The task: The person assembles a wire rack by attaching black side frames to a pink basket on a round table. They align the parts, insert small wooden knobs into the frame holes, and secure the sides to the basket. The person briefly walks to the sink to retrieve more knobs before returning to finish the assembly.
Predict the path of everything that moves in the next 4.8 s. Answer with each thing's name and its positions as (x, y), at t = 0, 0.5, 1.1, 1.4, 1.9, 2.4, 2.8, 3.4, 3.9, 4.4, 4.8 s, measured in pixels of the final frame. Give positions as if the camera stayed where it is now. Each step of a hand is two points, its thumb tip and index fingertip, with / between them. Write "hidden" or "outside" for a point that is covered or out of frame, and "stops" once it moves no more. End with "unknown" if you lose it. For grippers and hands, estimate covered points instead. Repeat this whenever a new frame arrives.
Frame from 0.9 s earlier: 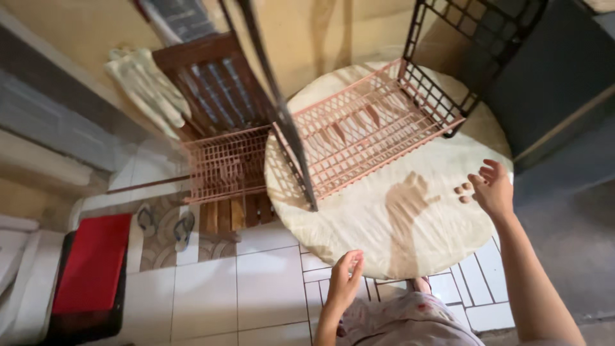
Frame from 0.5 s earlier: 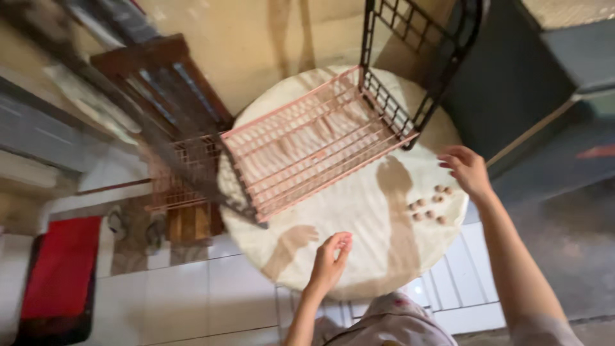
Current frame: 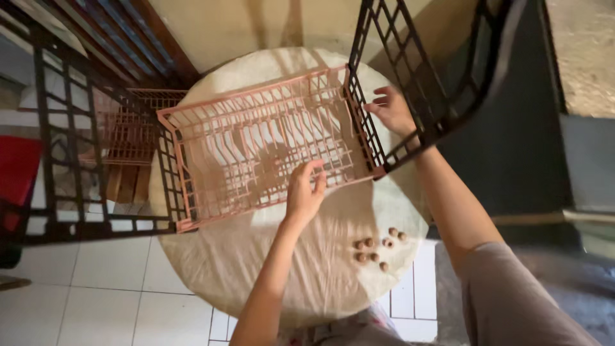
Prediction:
pink wire dish basket: (133, 127) (133, 127) (133, 127) (133, 127) (133, 127) (133, 127) (133, 127) (133, 127) (140, 170) (100, 172) (72, 179)
left hand: (323, 173)/(320, 163) (326, 174)/(322, 164) (324, 170)/(321, 164) (320, 169)/(320, 165) (318, 178)/(313, 164) (160, 309)/(143, 295) (77, 314)/(74, 307) (131, 240)/(134, 238) (122, 220)/(137, 217) (37, 240)/(15, 235) outside
right hand: (367, 105)/(378, 92) (357, 79)/(367, 79) (357, 90)/(365, 80) (417, 62)/(415, 32) (409, 68)/(393, 32) (269, 281)/(278, 252) (130, 277)/(126, 276) (164, 217)/(166, 205) (163, 214)/(158, 211) (136, 215)/(127, 210) (101, 221)/(91, 214)

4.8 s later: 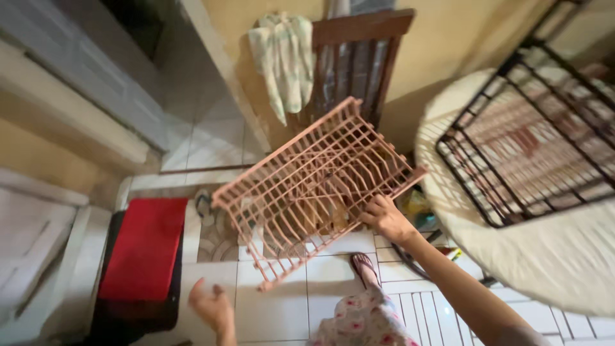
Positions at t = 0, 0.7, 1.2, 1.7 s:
pink wire dish basket: (317, 190) (402, 247) outside outside
left hand: (217, 285)/(201, 277) (343, 262)/(341, 233) outside outside
right hand: (370, 224)/(361, 218) (515, 301)/(524, 308) outside outside

